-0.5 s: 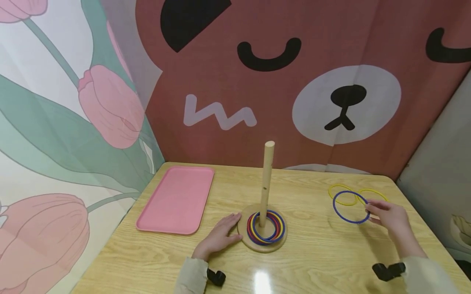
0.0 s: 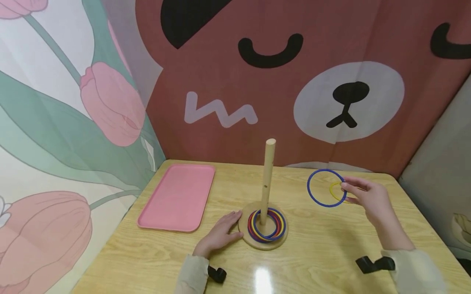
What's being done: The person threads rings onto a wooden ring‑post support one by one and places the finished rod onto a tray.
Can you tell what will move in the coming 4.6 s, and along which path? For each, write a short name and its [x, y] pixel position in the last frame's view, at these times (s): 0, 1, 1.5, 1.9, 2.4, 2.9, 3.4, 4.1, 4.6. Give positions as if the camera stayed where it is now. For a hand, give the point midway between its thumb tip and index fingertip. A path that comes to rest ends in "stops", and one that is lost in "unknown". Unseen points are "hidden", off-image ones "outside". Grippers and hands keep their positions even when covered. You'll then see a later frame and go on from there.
blue plastic ring: [327, 188] [284, 150] [270, 163] [271, 175] [269, 204] [270, 221] [271, 224] [267, 224] [263, 224]
right hand: [343, 181] [304, 142] [289, 156] [287, 167] [284, 194] [282, 210] [283, 215] [280, 215] [277, 216]

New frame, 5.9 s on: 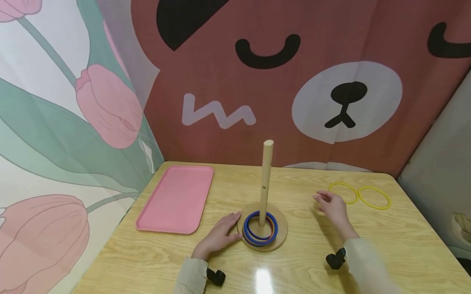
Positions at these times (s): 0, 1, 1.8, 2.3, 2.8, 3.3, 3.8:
yellow plastic ring: [344, 193] [344, 193] [343, 192] [341, 192] [334, 198] [326, 207] [326, 207]
right hand: [318, 195] [351, 194] [352, 196] [350, 196] [341, 200] [334, 209] [342, 201]

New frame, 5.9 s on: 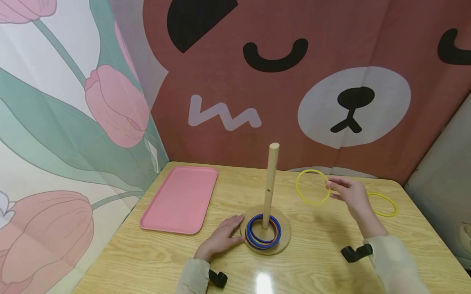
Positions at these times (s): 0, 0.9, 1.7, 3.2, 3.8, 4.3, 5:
yellow plastic ring: [313, 187] [296, 153] [278, 169] [270, 226] [268, 231] stops
right hand: [329, 179] [316, 147] [297, 162] [285, 218] [288, 219] [330, 201] [390, 201]

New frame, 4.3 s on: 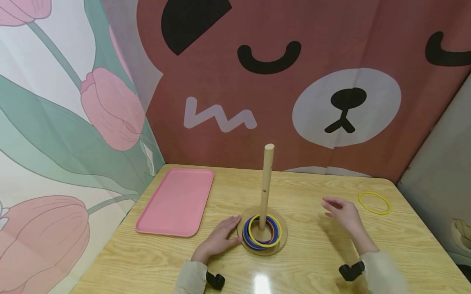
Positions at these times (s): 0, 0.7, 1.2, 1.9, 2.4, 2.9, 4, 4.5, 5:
yellow plastic ring: [375, 203] [375, 203] [374, 202] [372, 202] [357, 205] [351, 210] [343, 208] [330, 188] [315, 166]
right hand: [325, 201] [383, 199] [395, 211] [388, 211] [377, 211] [370, 213] [360, 204] [346, 184] [333, 160]

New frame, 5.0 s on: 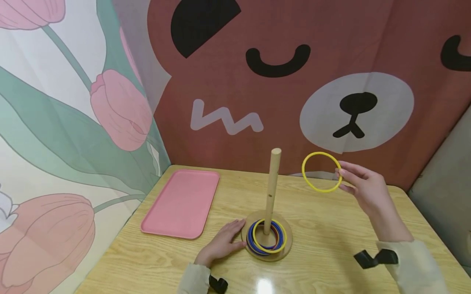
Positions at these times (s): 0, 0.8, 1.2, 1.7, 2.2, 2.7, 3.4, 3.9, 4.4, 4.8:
yellow plastic ring: [322, 171] [288, 160] [279, 178] [273, 219] [272, 233] [269, 234] stops
right hand: [341, 166] [309, 154] [298, 172] [289, 208] [285, 223] [282, 222] [273, 209] stops

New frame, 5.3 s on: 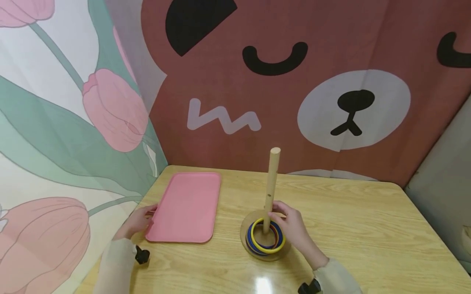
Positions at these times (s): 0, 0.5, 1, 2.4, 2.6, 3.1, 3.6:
blue plastic ring: [265, 236] [267, 235] [271, 229] [272, 232] [274, 232] stops
yellow plastic ring: [268, 236] [271, 234] [274, 229] [275, 231] stops
yellow plastic ring: [268, 234] [271, 233] [274, 228] [275, 230] stops
wooden ring post with stacked rings: [269, 210] [272, 208] [278, 201] [279, 204] [279, 206] stops
pink plastic tray: [186, 206] [195, 213] [217, 220] [273, 239] stops
left hand: [157, 214] [168, 221] [189, 228] [239, 242] stops
right hand: [269, 209] [273, 208] [278, 202] [279, 204] [280, 205] [282, 207] [283, 208]

